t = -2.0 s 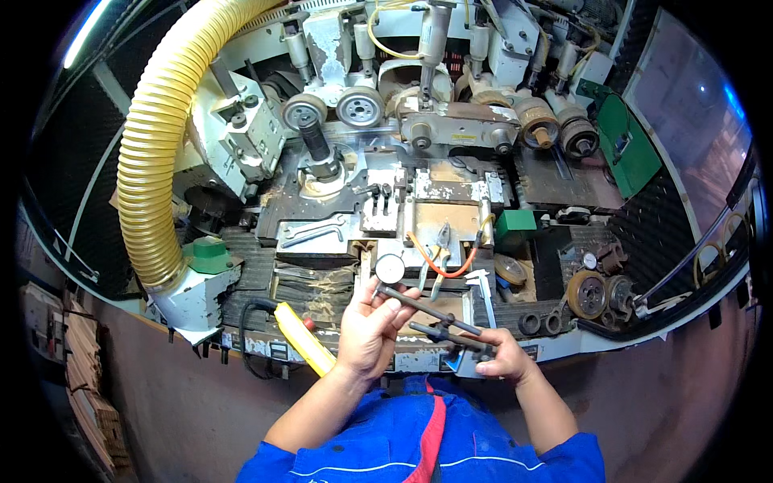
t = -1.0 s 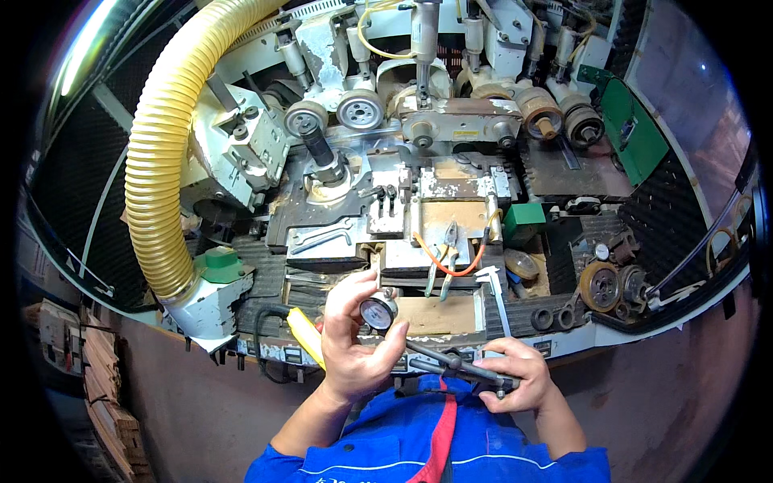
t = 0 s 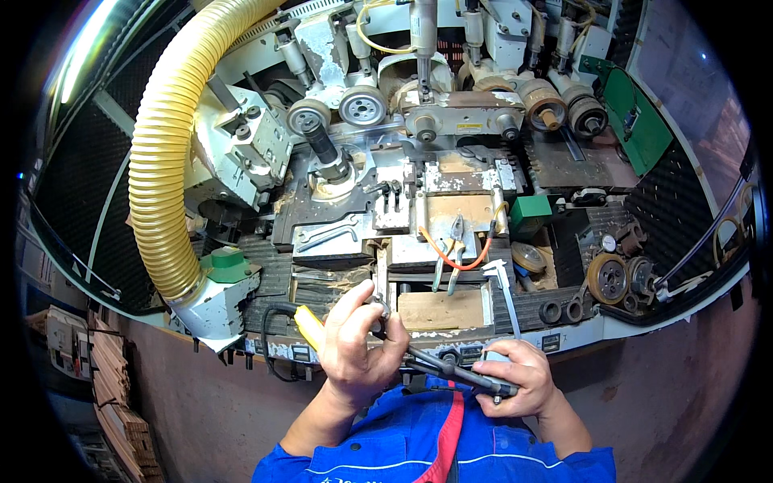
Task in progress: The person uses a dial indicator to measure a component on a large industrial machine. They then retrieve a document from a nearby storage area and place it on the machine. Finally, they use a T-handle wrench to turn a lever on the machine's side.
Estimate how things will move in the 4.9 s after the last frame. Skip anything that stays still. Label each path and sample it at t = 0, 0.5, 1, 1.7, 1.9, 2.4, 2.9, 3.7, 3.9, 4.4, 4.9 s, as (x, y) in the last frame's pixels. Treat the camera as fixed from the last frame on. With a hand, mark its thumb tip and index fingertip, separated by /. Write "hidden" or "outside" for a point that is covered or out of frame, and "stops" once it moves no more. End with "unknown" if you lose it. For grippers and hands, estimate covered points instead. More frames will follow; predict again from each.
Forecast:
dial indicator on magnetic stand: (435, 361) (435, 362) (452, 345) (441, 345) (443, 344) (436, 338) stops
left hand: (388, 314)/(383, 304) (391, 313)/(391, 307) (411, 332)/(405, 292) (418, 324)/(416, 305) (423, 324)/(420, 306) (422, 319)/(407, 291) stops
right hand: (482, 393)/(480, 366) (483, 398)/(480, 367) (493, 395)/(482, 365) (470, 364)/(457, 346) (461, 368)/(451, 350) (447, 325)/(443, 318) (428, 298)/(423, 303) stops

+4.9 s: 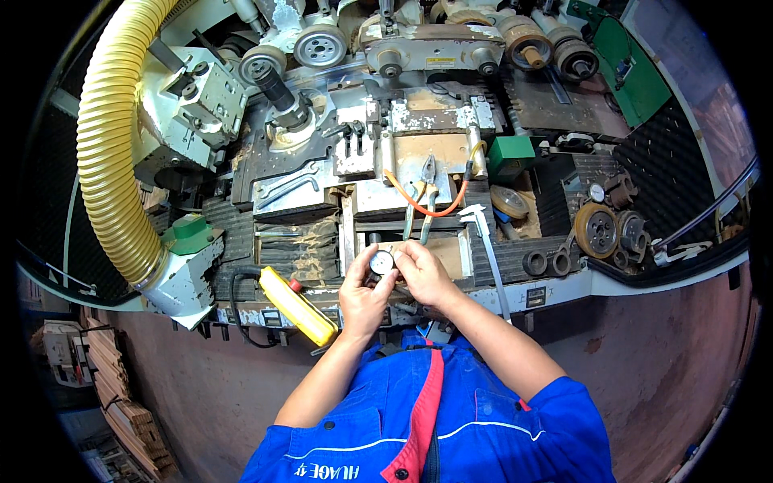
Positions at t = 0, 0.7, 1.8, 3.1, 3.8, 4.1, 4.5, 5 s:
left hand: (395, 272)/(375, 245) (395, 271)/(376, 245) (397, 273)/(373, 243) (338, 249)/(384, 245) stops
right hand: (397, 253)/(396, 257) (400, 260)/(398, 258) (404, 263)/(403, 259) (404, 313)/(414, 303) stops

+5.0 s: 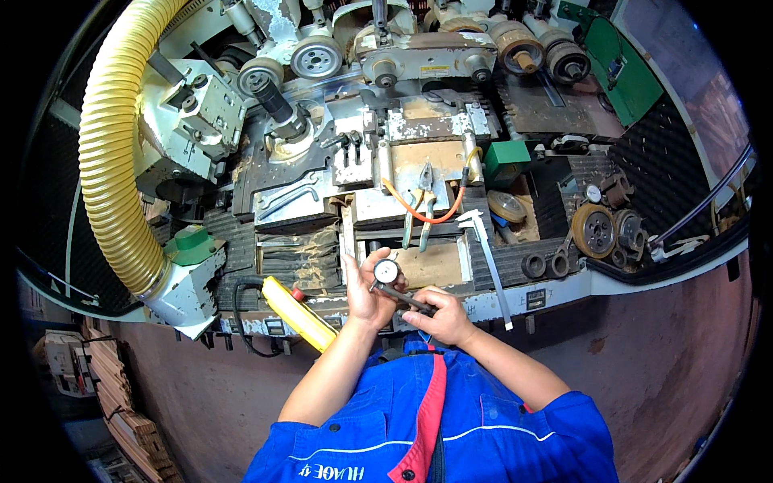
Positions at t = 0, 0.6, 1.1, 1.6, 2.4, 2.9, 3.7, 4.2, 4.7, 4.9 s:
dial indicator on magnetic stand: (408, 301) (409, 301) (406, 302) (409, 304) (404, 307) (410, 307) (551, 308) (677, 351) (710, 333) (708, 330)
left hand: (342, 256)/(387, 250) (341, 262)/(384, 255) (386, 287)/(373, 259) (390, 286)/(375, 259) (390, 290)/(376, 263) (391, 288)/(378, 261) (486, 348)/(487, 296) (619, 342)/(632, 302) (678, 302)/(684, 285) (683, 292)/(689, 272)
right hand: (406, 318)/(416, 309) (406, 317)/(417, 308) (413, 302)/(415, 297) (405, 267)/(403, 267) (409, 292)/(411, 288) (416, 330)/(421, 305) (518, 314)/(519, 301) (660, 341)/(664, 328) (699, 314)/(709, 304) (697, 302)/(710, 293)

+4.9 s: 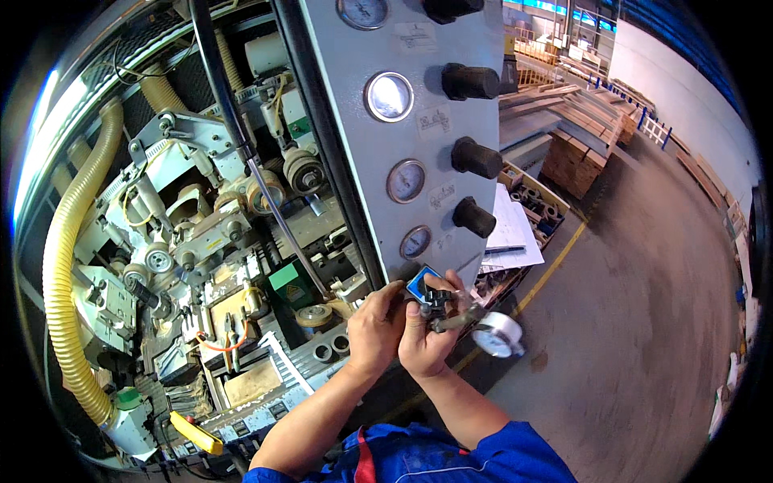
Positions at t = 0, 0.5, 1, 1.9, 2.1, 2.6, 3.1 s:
dial indicator on magnetic stand: (454, 316) (427, 299) (392, 314) (379, 322) (381, 324) (428, 305) (424, 309)
left hand: (409, 303)/(402, 281) (402, 309)/(427, 271) (421, 291)/(417, 281) (338, 424)/(327, 413) (338, 429)/(327, 419) (328, 435)/(316, 424) (216, 434)/(190, 439)
right hand: (410, 303)/(437, 279) (396, 305)/(425, 280) (404, 314)/(441, 269) (425, 295)/(439, 270) (425, 290)/(446, 264) (439, 284)/(461, 260) (454, 310)/(479, 291)

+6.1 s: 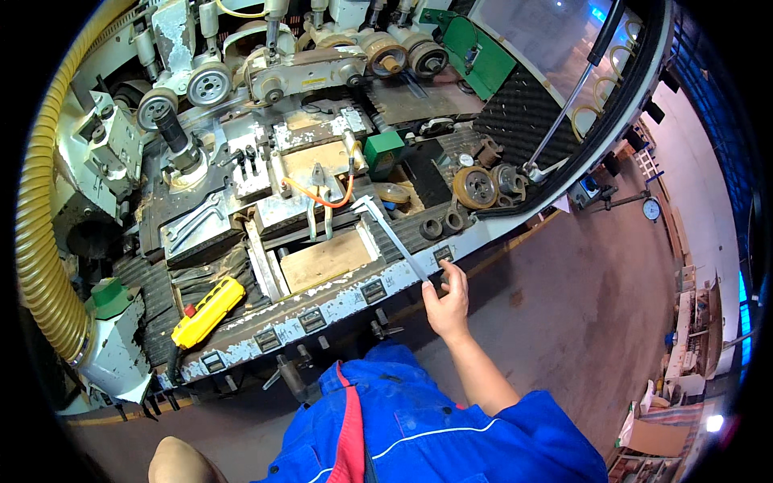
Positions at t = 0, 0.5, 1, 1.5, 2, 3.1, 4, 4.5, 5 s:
right hand: (428, 284)/(444, 261) (423, 282)/(439, 260) (418, 284)/(433, 264) (388, 308)/(396, 294) (379, 305)/(396, 294) (371, 302)/(390, 293) (370, 296)/(389, 288) (375, 302)/(393, 294) (378, 313)/(393, 301)

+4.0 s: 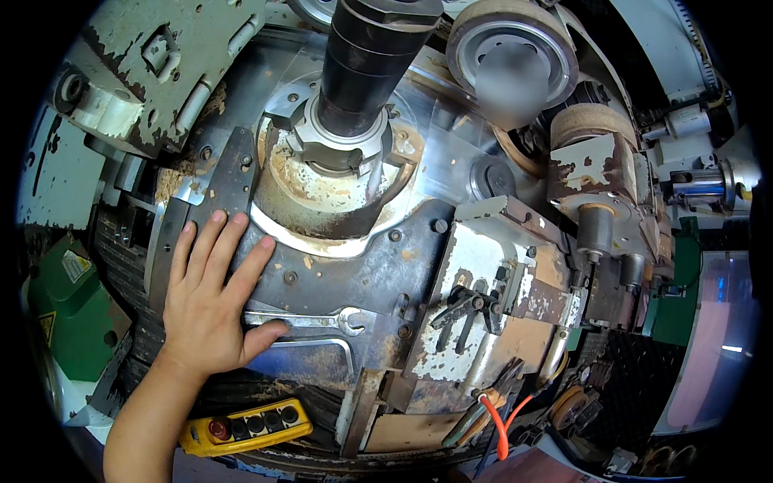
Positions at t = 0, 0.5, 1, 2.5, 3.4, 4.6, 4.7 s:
left hand: (285, 326)/(266, 241) (283, 319)/(267, 236) (270, 305)/(259, 234) (281, 283)/(274, 280) (310, 360)/(320, 321) (303, 332)/(296, 307) (304, 336)/(298, 308)
right hand: (425, 457)/(444, 457) (424, 462)/(443, 463) (420, 475)/(438, 469) (449, 426)/(454, 425) (452, 436)/(452, 442) stops

